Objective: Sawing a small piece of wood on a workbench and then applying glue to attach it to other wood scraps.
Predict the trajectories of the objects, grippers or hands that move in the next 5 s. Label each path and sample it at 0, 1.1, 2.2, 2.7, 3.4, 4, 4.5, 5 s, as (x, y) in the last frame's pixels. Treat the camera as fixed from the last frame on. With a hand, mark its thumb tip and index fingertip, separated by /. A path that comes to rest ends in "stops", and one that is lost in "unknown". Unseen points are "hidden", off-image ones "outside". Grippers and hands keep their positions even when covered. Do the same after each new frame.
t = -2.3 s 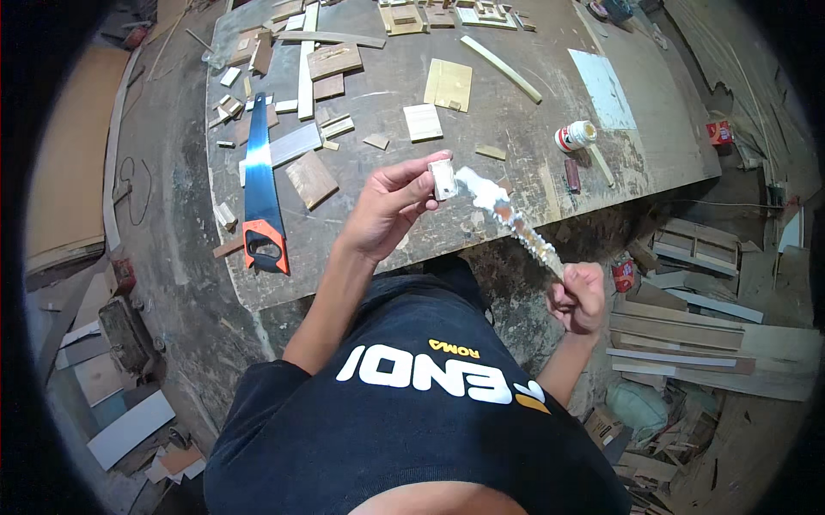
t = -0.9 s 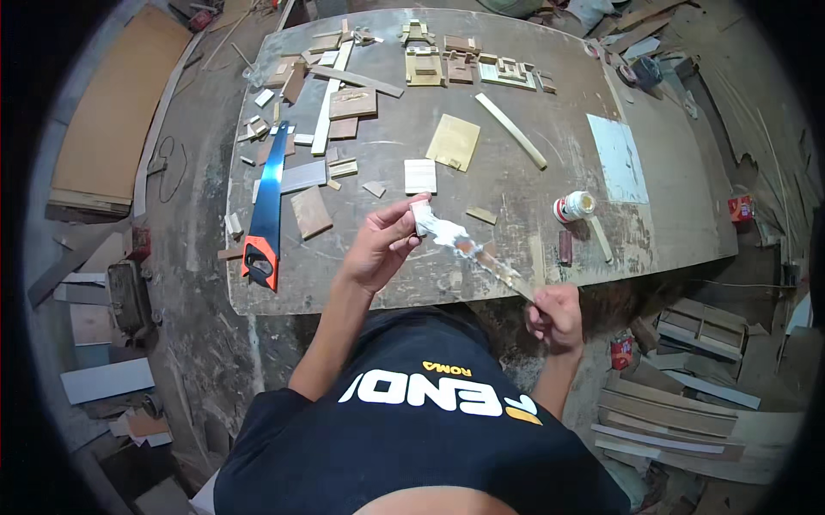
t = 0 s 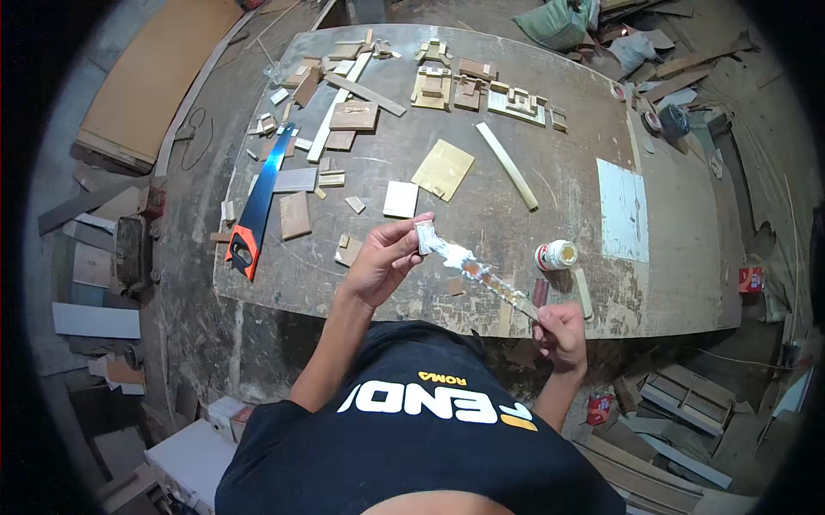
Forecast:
small pale wood block: (425, 236) (431, 246) (326, 259) (339, 253) stops
glue spreading stick: (487, 279) (500, 302) (586, 234) stops
left hand: (415, 236)/(430, 217) (417, 246)/(432, 230) (330, 261)/(324, 253) (344, 256)/(334, 241) (349, 256)/(340, 243) (349, 254)/(342, 248) stops
right hand: (543, 311)/(538, 337) (545, 333)/(537, 358) (610, 233)/(615, 245) (400, 265)/(399, 269) (414, 272)/(411, 284) stops

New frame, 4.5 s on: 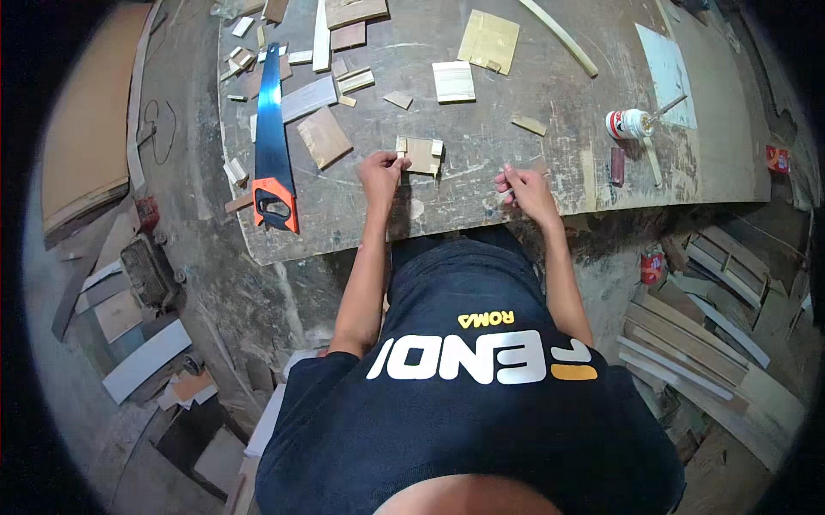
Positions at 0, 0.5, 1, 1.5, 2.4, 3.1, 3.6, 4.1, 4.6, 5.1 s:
right hand: (506, 165)/(498, 183) (501, 165)/(495, 181) (499, 158)/(492, 176) (495, 155)/(489, 173) (445, 152)/(441, 153) (451, 152)/(448, 153) (519, 143)/(523, 135) (525, 142)/(532, 127) (520, 137)/(531, 131) (549, 172)/(558, 169)

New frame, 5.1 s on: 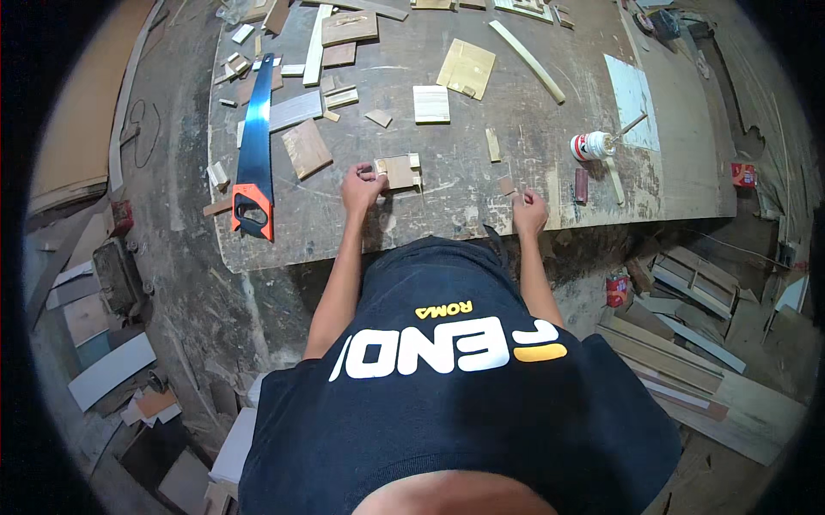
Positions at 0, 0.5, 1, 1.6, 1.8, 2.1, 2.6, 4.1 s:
small brown wood square: (507, 185) (496, 182) (418, 160) (407, 160) (404, 159) (406, 160) (408, 160) (478, 153)
left hand: (383, 178)/(366, 167) (382, 180)/(375, 169) (383, 174)/(374, 167) (385, 177)/(375, 168) (385, 176)/(375, 166) (386, 176)/(376, 167) (387, 174)/(379, 168) (369, 282)/(376, 273)
right hand: (518, 193)/(527, 190) (493, 189)/(504, 181) (427, 167)/(426, 152) (416, 168)/(412, 152) (415, 168)/(412, 152) (416, 168)/(414, 152) (417, 169)/(416, 152) (464, 275)/(461, 274)

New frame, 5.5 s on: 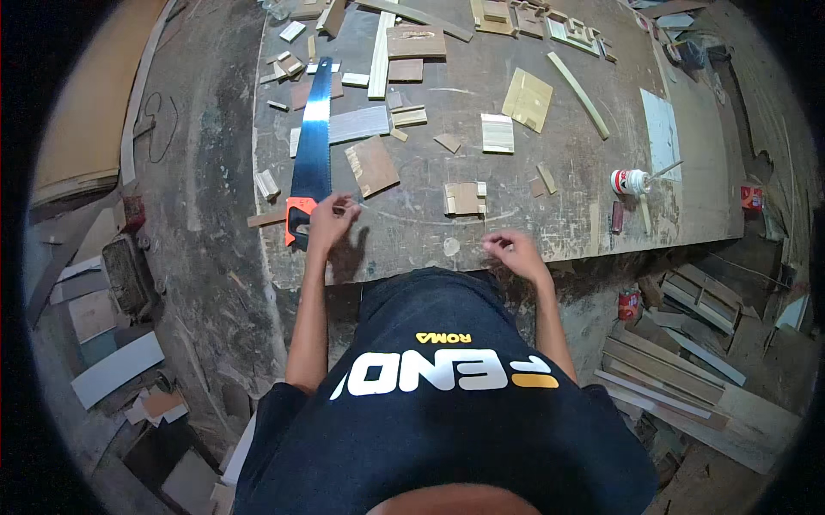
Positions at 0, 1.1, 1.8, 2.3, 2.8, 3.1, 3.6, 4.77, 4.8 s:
small pale wood block: (451, 203) (434, 193) stops
small wooden base with glued blocks: (465, 198) (450, 190) stops
tiny pale wood stick: (398, 134) (398, 134) (398, 134) (398, 134) (398, 134) (398, 134) (398, 134) (438, 132) (438, 134)
left hand: (359, 208)/(355, 198) (436, 195)/(429, 191) (428, 196)/(422, 190) (429, 197)/(422, 191) (427, 196)/(420, 191) (433, 196)/(423, 191) (414, 186)/(403, 183) (394, 178)/(367, 162) (394, 179)/(367, 162)
right hand: (487, 253)/(487, 247) (471, 199)/(469, 193) (467, 193)/(468, 192) (507, 274)/(501, 283) (527, 307)/(521, 319) (496, 193)/(494, 200) (440, 143)/(446, 132) stops

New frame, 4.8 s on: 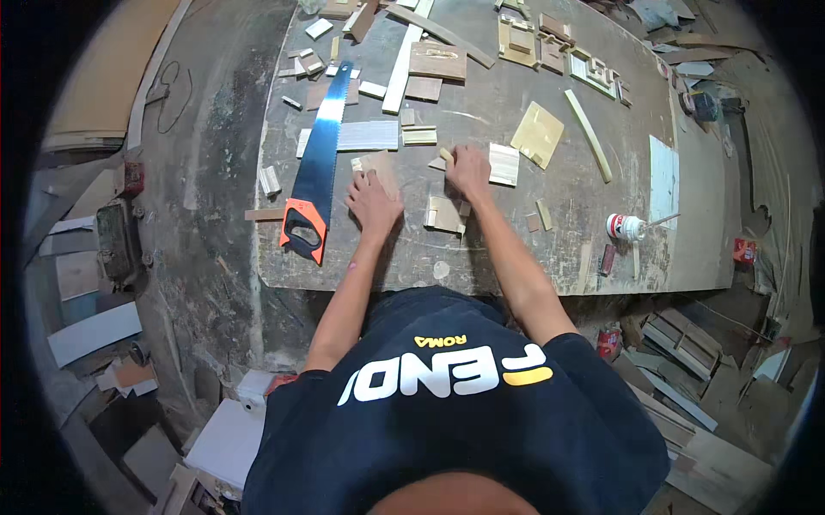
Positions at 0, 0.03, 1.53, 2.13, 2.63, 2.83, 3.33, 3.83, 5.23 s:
thin grey-brown wood tile: (409, 116) (409, 116) (463, 188) (443, 208) (443, 206) (444, 208) (464, 208) (471, 199) (473, 208)
left hand: (396, 194)/(372, 173) (396, 194)/(372, 174) (414, 198)/(407, 190) (430, 205)/(423, 199) stops
right hand: (451, 161)/(456, 157) (450, 163)/(455, 158) (463, 191)/(465, 183) (449, 202)/(449, 197) (449, 221)/(451, 201) (448, 221)/(451, 202) (457, 217)/(464, 199) (470, 211)/(481, 193) (466, 217)/(475, 201)

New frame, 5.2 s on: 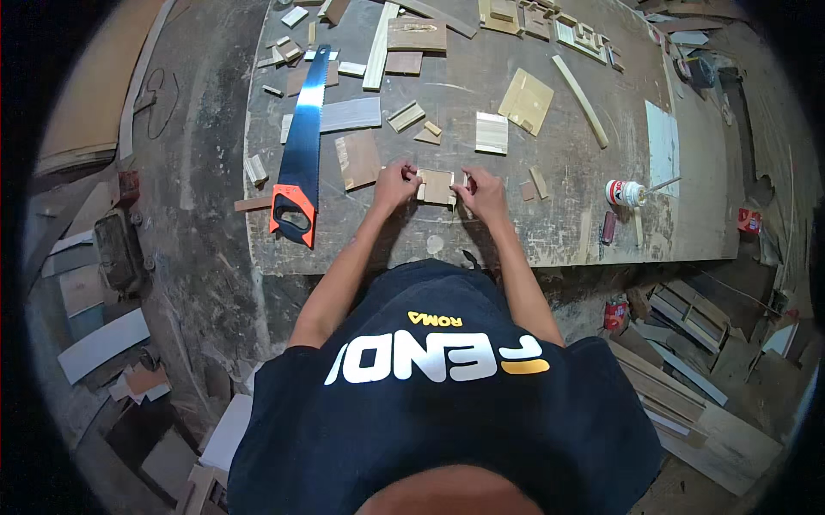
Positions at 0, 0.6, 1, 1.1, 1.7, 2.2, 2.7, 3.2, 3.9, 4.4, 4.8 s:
thin grey-brown wood tile: (463, 179) (460, 179) (459, 179) (460, 179) (460, 179) (459, 177) (450, 201) (491, 221) (505, 186) (527, 168) (527, 168)
left hand: (417, 178)/(412, 172) (420, 179)/(413, 172) (418, 179)/(412, 173) (418, 178)/(412, 172) (416, 178)/(411, 172) (418, 176)/(410, 169) (449, 208)/(453, 195) (487, 229)/(488, 214) (507, 194)/(498, 176) (535, 204)/(532, 201) (523, 192)/(520, 192)
right hand: (457, 189)/(465, 171) (457, 190)/(461, 172) (458, 190)/(460, 172) (458, 190)/(460, 172) (456, 190)/(457, 171) (457, 188)/(460, 171) (452, 216)/(453, 209) (485, 236)/(487, 228) (521, 192)/(519, 181) (549, 201)/(549, 197) (659, 176)/(665, 184)

